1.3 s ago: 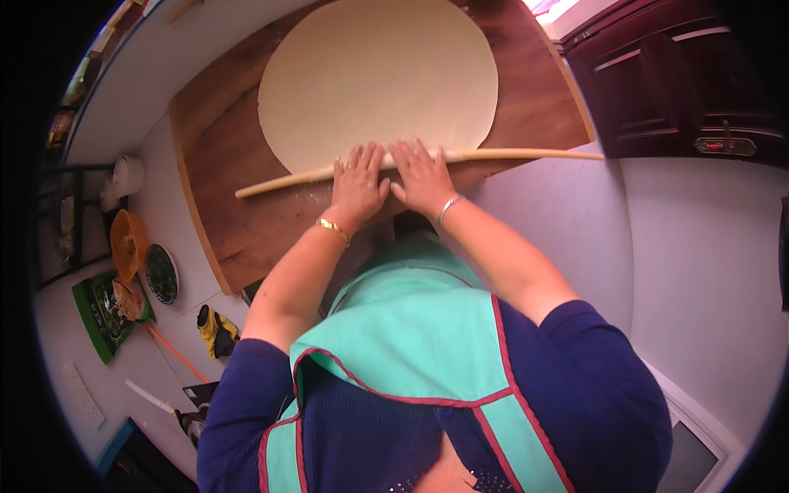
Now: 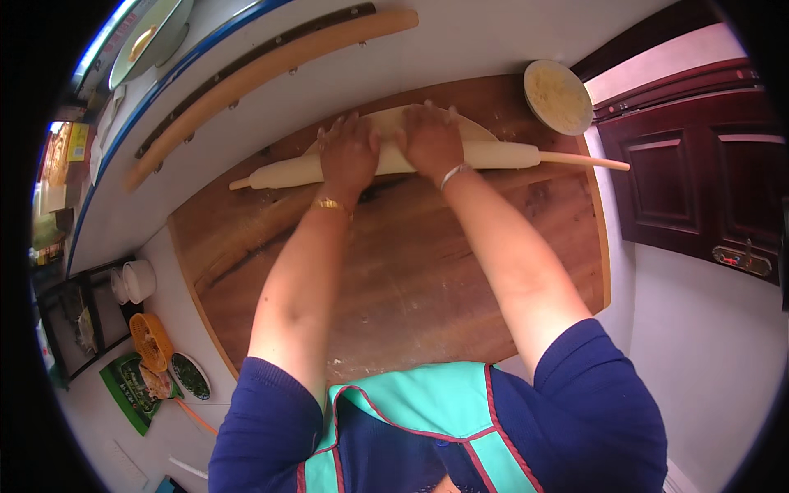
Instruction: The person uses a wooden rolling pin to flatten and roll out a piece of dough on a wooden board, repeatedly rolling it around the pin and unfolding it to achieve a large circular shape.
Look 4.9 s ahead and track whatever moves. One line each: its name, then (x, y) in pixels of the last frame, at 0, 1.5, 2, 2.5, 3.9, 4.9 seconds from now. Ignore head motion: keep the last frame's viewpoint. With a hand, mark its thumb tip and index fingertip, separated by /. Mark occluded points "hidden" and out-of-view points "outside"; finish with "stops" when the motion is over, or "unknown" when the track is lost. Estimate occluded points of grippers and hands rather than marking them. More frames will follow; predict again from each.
long thin wooden rolling pin: (419, 157) (407, 275) (388, 186) (414, 268) (385, 222) (418, 303)
large round dough sheet: (392, 150) (382, 280) (360, 195) (383, 275) (357, 230) (387, 305)
left hand: (372, 147)/(363, 136) (346, 271)/(336, 256) (292, 213)/(291, 214) (312, 284)/(311, 286) (296, 245)/(293, 243) (326, 300)/(324, 301)
right hand: (401, 148)/(413, 119) (404, 265)/(399, 244) (412, 170)/(418, 169) (434, 242)/(438, 242) (413, 205)/(418, 201) (432, 286)/(438, 285)

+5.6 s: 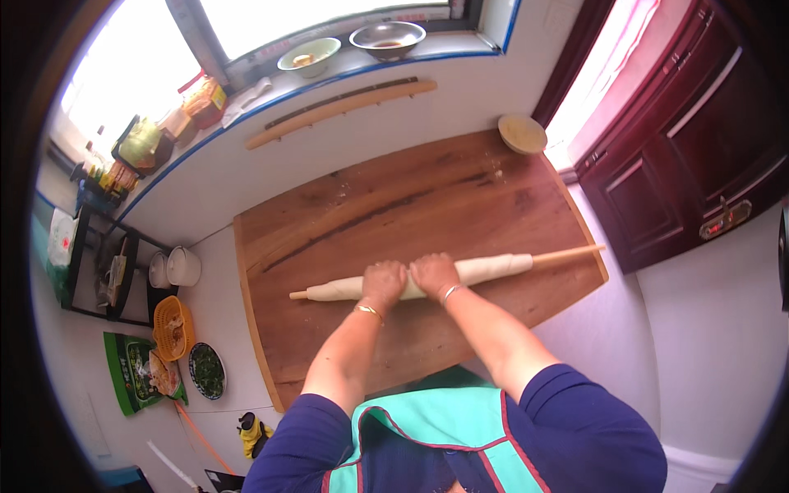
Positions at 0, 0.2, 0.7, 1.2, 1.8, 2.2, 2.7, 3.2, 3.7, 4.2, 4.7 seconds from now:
long thin wooden rolling pin: (446, 275) (442, 280) (431, 214) (428, 219) (446, 238) (463, 214) (412, 276) (390, 334) (432, 295) (451, 255) (461, 258)
large round dough sheet: (417, 279) (415, 284) (403, 219) (409, 222) (422, 221) (457, 185) (440, 214) (416, 247) (420, 246) (422, 241) (426, 213)
left hand: (400, 281)/(394, 285) (371, 270)/(367, 266) (341, 215)/(341, 220) (346, 210)/(342, 206) (363, 256)/(369, 231) (400, 203)/(409, 185) (418, 232)/(423, 215) (363, 327)/(356, 302) (369, 343)/(363, 327) (410, 335)/(400, 342) (413, 228)/(402, 215)
right hand: (423, 285)/(427, 281) (445, 259)/(446, 252) (452, 186)/(459, 198) (457, 193)/(457, 189) (474, 244)/(466, 223) (499, 234)/(500, 211) (431, 312)/(425, 288) (414, 360)/(406, 338) (485, 310)/(471, 298) (488, 247)/(474, 244) (466, 217)/(458, 207)

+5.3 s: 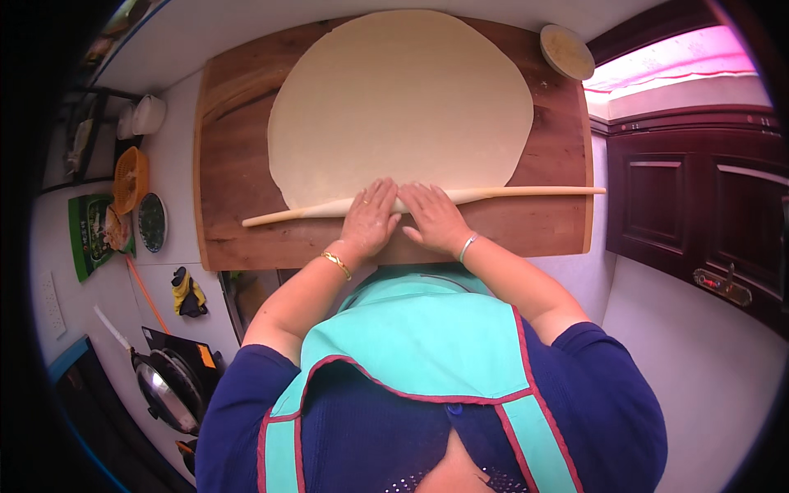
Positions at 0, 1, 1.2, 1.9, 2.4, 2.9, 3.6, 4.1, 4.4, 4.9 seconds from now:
long thin wooden rolling pin: (422, 198) (418, 204) (413, 175) (419, 164) (416, 141) (416, 141) (418, 115) (415, 133) (419, 90) (420, 57)
large round dough sheet: (401, 113) (397, 115) (397, 100) (402, 95) (402, 87) (404, 84) (404, 71) (405, 79) (407, 58) (409, 43)
left hand: (392, 212)/(392, 182) (387, 215)/(392, 188) (377, 160)/(378, 136) (386, 161)/(384, 137) (363, 124)/(356, 102) (373, 117)/(367, 97) (343, 101)/(331, 79) (316, 106)/(310, 84) (346, 72)/(350, 53) (378, 38)/(374, 31)
right hand: (404, 231)/(403, 193) (397, 222)/(400, 182) (395, 185)/(398, 152) (390, 164)/(393, 137) (412, 122)/(417, 104) (398, 122)/(402, 106) (451, 90)/(468, 72) (474, 115)/(490, 92) (457, 61)/(458, 46) (426, 63)/(435, 37)

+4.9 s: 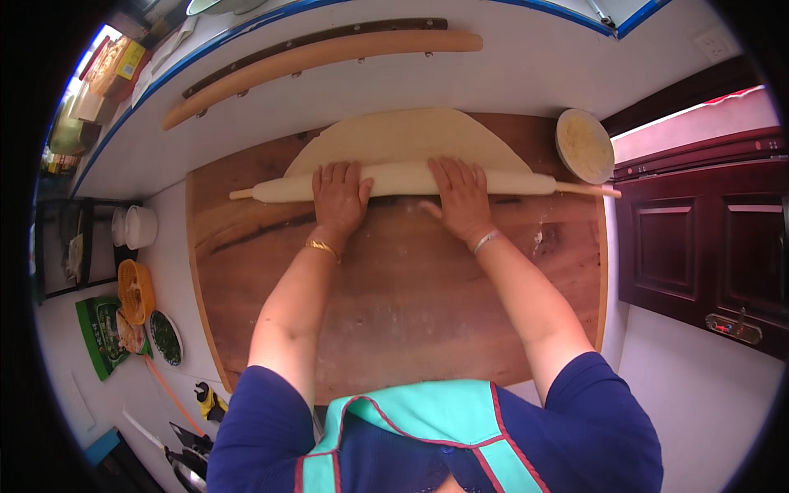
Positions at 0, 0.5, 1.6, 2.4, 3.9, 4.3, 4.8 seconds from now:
long thin wooden rolling pin: (419, 177) (418, 331) (424, 252) (418, 183) (412, 263) (411, 218) (403, 183)
large round dough sheet: (404, 160) (403, 311) (400, 252) (400, 183) (390, 263) (391, 218) (384, 183)
left hand: (368, 157)/(362, 146) (368, 320)/(361, 316) (383, 241)/(381, 226) (322, 160)/(317, 168) (327, 250)/(323, 231) (313, 204)/(309, 189) (311, 168)/(309, 161)
right hand: (427, 183)/(434, 149) (430, 344)/(435, 325) (406, 245)/(407, 231) (459, 163)/(465, 172) (434, 250)/(436, 250) (452, 196)/(455, 194) (451, 151)/(455, 159)

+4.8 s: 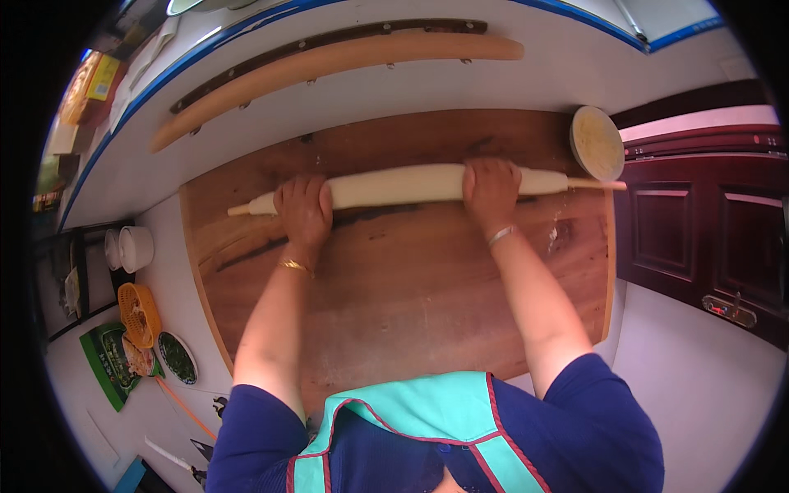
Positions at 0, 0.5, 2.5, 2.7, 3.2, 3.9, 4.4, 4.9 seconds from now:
long thin wooden rolling pin: (422, 184) (434, 286) (428, 200) (434, 312) (442, 338) (441, 258) (433, 198) (440, 236)
large round dough sheet: (402, 185) (409, 281) (405, 191) (408, 306) (416, 332) (416, 253) (409, 198) (422, 209)
left hand: (321, 172)/(318, 163) (338, 279)/(333, 279) (315, 197)/(308, 206) (322, 295)/(319, 296) (411, 321)/(407, 305) (347, 243)/(341, 236) (306, 175)/(303, 173) (333, 240)/(325, 215)
right hand: (469, 150)/(472, 157) (474, 267)/(477, 270) (482, 175)/(486, 183) (481, 298)/(481, 300) (422, 334)/(422, 322) (484, 242)/(485, 239) (499, 169)/(503, 176) (485, 244)/(491, 218)

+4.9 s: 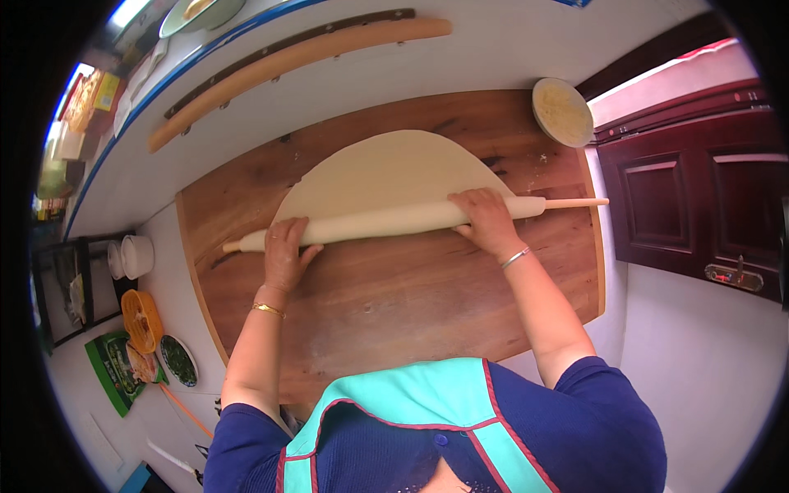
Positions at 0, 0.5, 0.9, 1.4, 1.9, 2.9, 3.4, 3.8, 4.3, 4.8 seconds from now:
long thin wooden rolling pin: (413, 218) (424, 241) (400, 295) (374, 333) (342, 359) (405, 213) (400, 297) (399, 305) (414, 312) (416, 318)
large round dough sheet: (394, 195) (436, 195) (421, 221) (397, 254) (374, 274) (377, 260) (377, 260) (382, 264) (379, 258) (382, 237)
left hand: (312, 231)/(304, 208) (357, 197)/(356, 176) (345, 220)/(341, 202) (357, 276)/(351, 273) (333, 342)/(319, 317) (313, 218)/(282, 202) (310, 339)/(281, 341) (328, 356)/(306, 355) (383, 347)/(389, 343) (375, 308)/(372, 284)
right hand: (460, 223)/(462, 196) (478, 271)/(486, 245) (432, 320)/(430, 297) (400, 371)/(394, 352) (395, 400)/(390, 384) (515, 341)/(517, 328) (498, 299)/(490, 289) (430, 305)/(411, 299) (442, 314)/(430, 304) (384, 315)/(386, 289)

